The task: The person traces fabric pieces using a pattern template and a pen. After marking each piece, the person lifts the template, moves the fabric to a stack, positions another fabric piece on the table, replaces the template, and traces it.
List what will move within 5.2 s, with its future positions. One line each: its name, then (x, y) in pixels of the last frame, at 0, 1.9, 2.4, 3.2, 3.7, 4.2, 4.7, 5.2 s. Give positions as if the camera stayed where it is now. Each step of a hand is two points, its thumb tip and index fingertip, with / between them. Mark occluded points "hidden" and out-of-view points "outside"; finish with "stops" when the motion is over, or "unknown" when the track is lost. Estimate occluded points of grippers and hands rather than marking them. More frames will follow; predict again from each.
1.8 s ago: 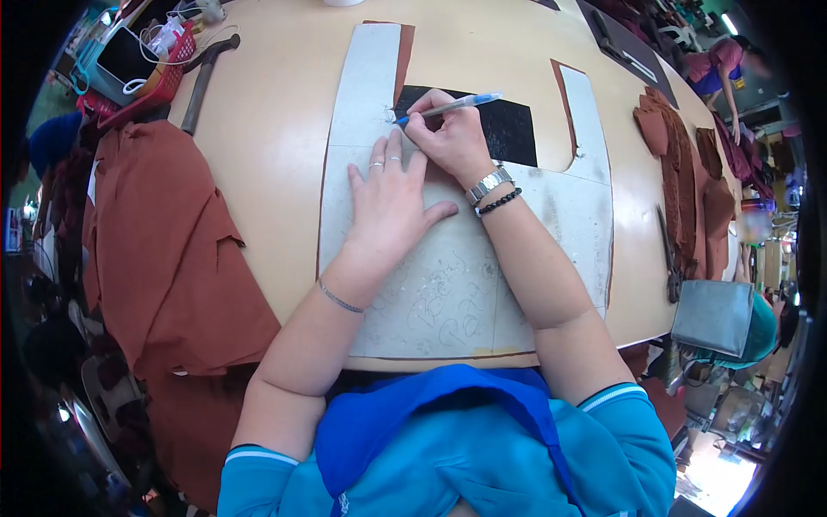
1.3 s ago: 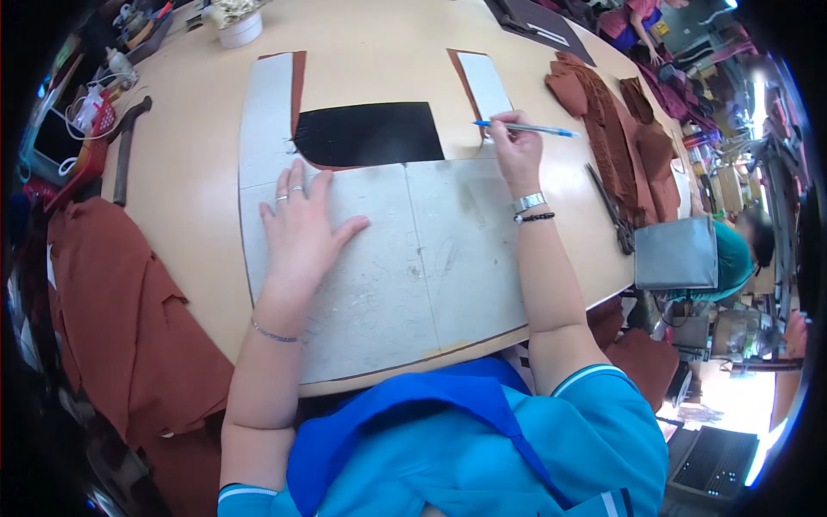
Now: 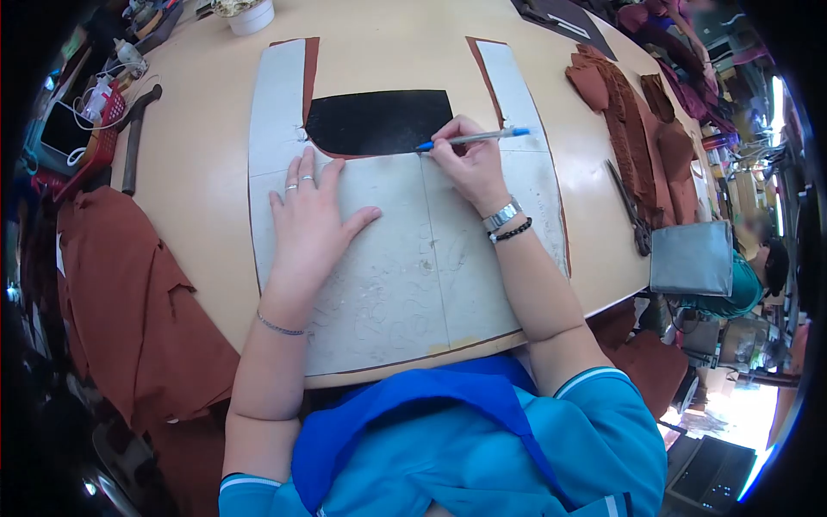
blue ballpoint pen: (473, 137) (570, 240) (604, 230) (649, 232) (544, 203) (543, 203) (543, 209) (549, 205)
pale grey pattern template: (420, 239) (420, 239) (423, 235) (620, 153) (617, 164) stops
rust-brown fabric piece: (310, 67) (310, 67) (310, 67) (428, 223) (149, 359) (235, 477) outside outside
rust-brown fabric piece: (136, 304) (136, 304) (136, 304) (136, 304) (136, 304) (136, 304) (136, 304) (112, 321)
right hand: (436, 139)/(440, 142) (549, 232)/(561, 217) (585, 213)/(568, 202) (640, 213)/(665, 207) (525, 200)/(530, 174) (524, 198)/(529, 173) (525, 205)/(533, 176) (526, 202)/(534, 180)

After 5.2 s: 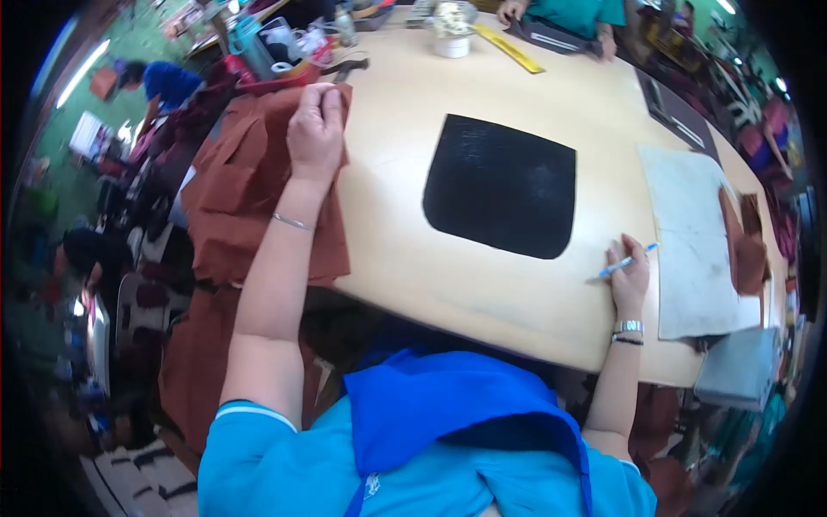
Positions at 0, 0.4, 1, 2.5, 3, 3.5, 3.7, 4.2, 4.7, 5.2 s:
blue ballpoint pen: (628, 261) (625, 262) (550, 281) (728, 337) (695, 108) (725, 137) (653, 211) (623, 306) (692, 342) (775, 301)
pale grey pattern template: (691, 239) (691, 239) (691, 239) (691, 239) (691, 239) (691, 239) (691, 239) (691, 239) (696, 245) (744, 230)
rust-brown fabric piece: (265, 174) (509, 209) (512, 223) (565, 280) (544, 147) (592, 24) (537, 118) (522, 212) (524, 237) (613, 146)
left hand: (333, 90)/(332, 90) (467, 132)/(466, 128) (456, 217)/(476, 203) (499, 265)/(498, 254) (467, 42)/(462, 43) outside (458, 149)/(457, 144) (438, 251)/(437, 247) (432, 290)/(433, 284) (435, 282)/(429, 274)
right hand: (611, 252)/(622, 237) (612, 252)/(626, 237) (515, 285)/(532, 259) (697, 296)/(716, 276) (685, 89)/(689, 83) (716, 109)/(718, 94) (644, 198)/(642, 188) (621, 305)/(617, 290) (701, 328)/(702, 332) (775, 252)/(777, 247)

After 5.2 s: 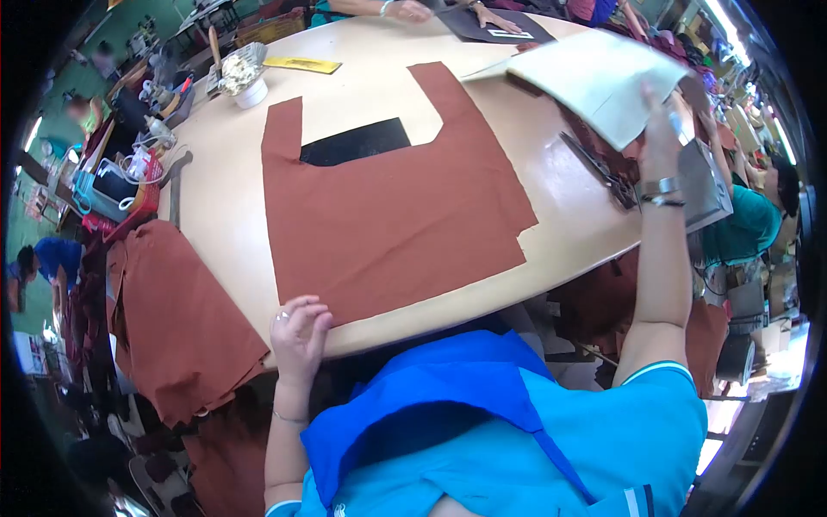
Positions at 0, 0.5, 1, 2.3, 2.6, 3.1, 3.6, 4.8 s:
blue ballpoint pen: (675, 119) (676, 48) (545, 197) (532, 194) (531, 193) (545, 198) (547, 196) (414, 136)
pale grey pattern template: (601, 80) (446, 68) (400, 218) (397, 214) (395, 213) (400, 224) (406, 214) (401, 234)
left hand: (330, 316)/(323, 312) (294, 185)/(340, 177) (294, 250)/(273, 232) (293, 252)/(270, 234) (290, 253)/(269, 235) (282, 254)/(267, 236) (286, 252)/(271, 236) (374, 190)/(366, 160)
right hand: (644, 78)/(645, 73) outside (512, 194)/(514, 176) (506, 200)/(515, 176) (511, 199)/(518, 179) (521, 192)/(525, 178) (522, 193)/(525, 175) (391, 145)/(393, 144)

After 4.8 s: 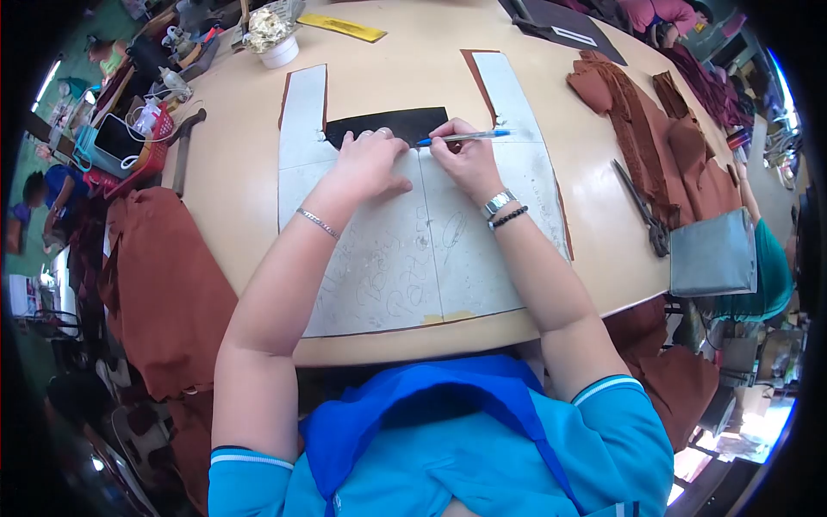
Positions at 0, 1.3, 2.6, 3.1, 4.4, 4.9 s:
blue ballpoint pen: (463, 137) (360, 116) (538, 123) (536, 122) (694, 269) (542, 215)
pale grey pattern template: (424, 233) (424, 233) (424, 233) (424, 233) (610, 168) (605, 165)
rust-brown fabric piece: (478, 80) (478, 80) (478, 80) (478, 80) (478, 80) (298, 235)
left hand: (405, 189)/(401, 152) (380, 203)/(345, 154) (383, 203)/(352, 159) unknown
right hand: (434, 142)/(436, 142) (337, 130)/(341, 129) (512, 122)/(514, 125) (511, 122)/(512, 126) (687, 230)/(690, 219) (520, 204)/(526, 175)

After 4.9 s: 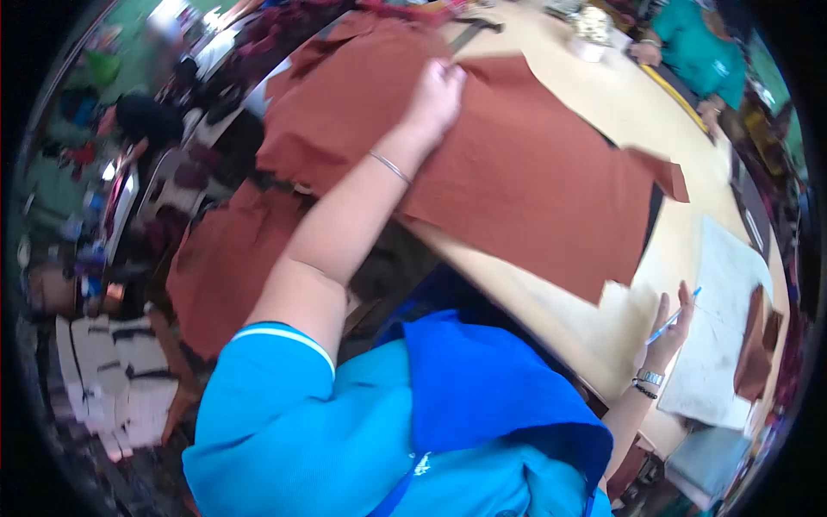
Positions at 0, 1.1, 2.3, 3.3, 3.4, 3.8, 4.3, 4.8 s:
blue ballpoint pen: (672, 318) (647, 308) (697, 242) hidden hidden (752, 275) (660, 344) (644, 363)
rust-brown fabric piece: (530, 174) (272, 239) stops
rust-brown fabric piece: (336, 103) (336, 103) (618, 131) (708, 134) (738, 87) (713, 158) (647, 226) (639, 251)
left hand: (458, 68)/(453, 66) (357, 198)/(355, 171) (718, 138)/(701, 103) (638, 10)/(634, 5) unknown
right hand: (667, 298)/(684, 284) (640, 290)/(650, 277) (675, 210)/(711, 191) unknown

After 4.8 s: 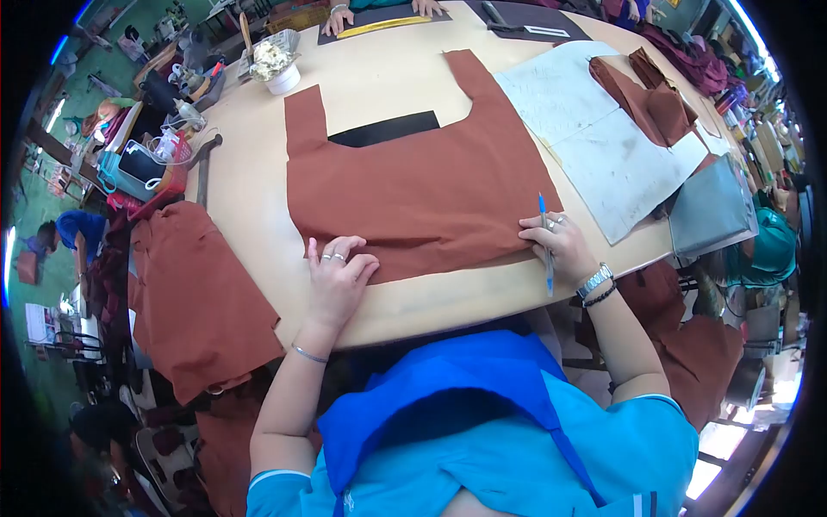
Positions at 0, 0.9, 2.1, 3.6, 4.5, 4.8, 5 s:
blue ballpoint pen: (547, 244) (646, 222) (684, 63) (560, 195) stops
pale grey pattern template: (597, 136) (601, 141) (472, 76) (417, 209) (425, 214) stops
rust-brown fabric piece: (420, 200) (327, 113) stops
left hand: (377, 267)/(371, 263) (380, 323)/(370, 290) (310, 174)/(354, 169) (313, 250)/(291, 227) (304, 248)/(293, 230) stops
right hand: (536, 246)/(529, 236) (635, 199)/(655, 193) (594, 3)/(553, 5) (534, 202)/(543, 179) (543, 194)/(547, 180) stops

